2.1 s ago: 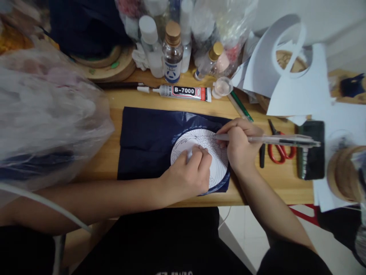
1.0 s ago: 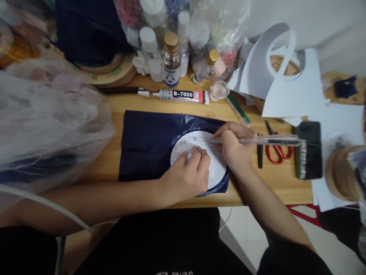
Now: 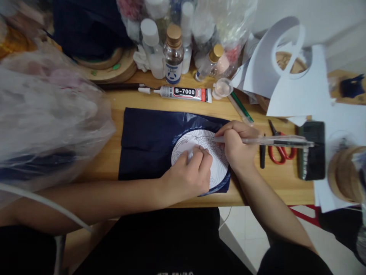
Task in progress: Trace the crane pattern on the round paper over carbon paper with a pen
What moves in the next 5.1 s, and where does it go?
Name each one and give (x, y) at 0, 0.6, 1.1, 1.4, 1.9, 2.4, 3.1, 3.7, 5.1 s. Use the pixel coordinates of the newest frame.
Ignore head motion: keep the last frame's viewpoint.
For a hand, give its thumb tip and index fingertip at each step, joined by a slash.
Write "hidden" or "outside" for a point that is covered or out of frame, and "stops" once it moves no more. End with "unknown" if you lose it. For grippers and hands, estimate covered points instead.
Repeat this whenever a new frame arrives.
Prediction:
clear plastic pen: (262, 141) (263, 141) (265, 140) (269, 138) (264, 141) (263, 141) (264, 142) stops
right hand: (225, 133)/(216, 138) (227, 131)/(216, 136) (228, 131)/(218, 137) (233, 131)/(223, 134) (229, 134)/(219, 139) stops

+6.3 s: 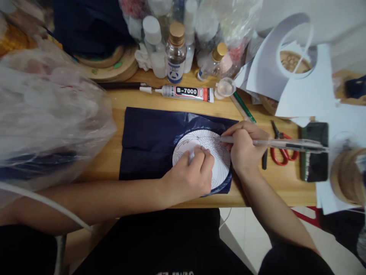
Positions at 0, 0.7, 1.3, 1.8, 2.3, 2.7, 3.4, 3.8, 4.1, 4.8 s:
clear plastic pen: (273, 144) (269, 143) (271, 143) (272, 141) (270, 140) (273, 133) (271, 132) (306, 144) (279, 151) (274, 149)
left hand: (208, 159)/(210, 152) (208, 160)/(210, 152) (207, 161)/(209, 151) (207, 161)/(209, 152) (208, 162)/(209, 152) (208, 162)/(207, 157) (207, 163)/(206, 158) (207, 163)/(204, 159) (208, 164)/(204, 159) (210, 163)/(209, 153)
right hand: (234, 134)/(223, 137) (231, 135)/(220, 138) (234, 133)/(224, 137) (234, 132)/(224, 137) (236, 131)/(224, 135) (246, 125)/(237, 129) (244, 123)/(236, 128) (285, 109)/(247, 126) (251, 120)/(238, 124) (236, 130)/(230, 129)

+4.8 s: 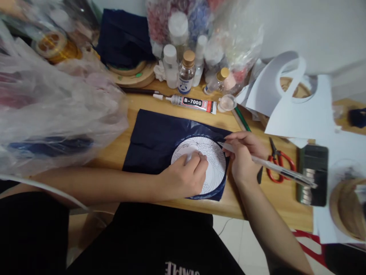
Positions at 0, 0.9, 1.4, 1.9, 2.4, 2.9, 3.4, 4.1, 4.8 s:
clear plastic pen: (264, 163) (245, 159) stops
right hand: (232, 141)/(227, 139) (213, 144)/(206, 146) (210, 145)/(203, 148) stops

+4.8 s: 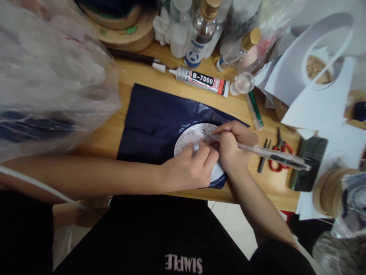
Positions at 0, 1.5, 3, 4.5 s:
clear plastic pen: (257, 150) (270, 153) (353, 178) (274, 155)
left hand: (211, 160)/(209, 151) (211, 157)/(215, 149) (211, 158)/(214, 150) (212, 156)/(219, 149)
right hand: (222, 134)/(212, 136) (241, 134)/(229, 136) (322, 122)/(300, 125) (244, 135)/(234, 136)

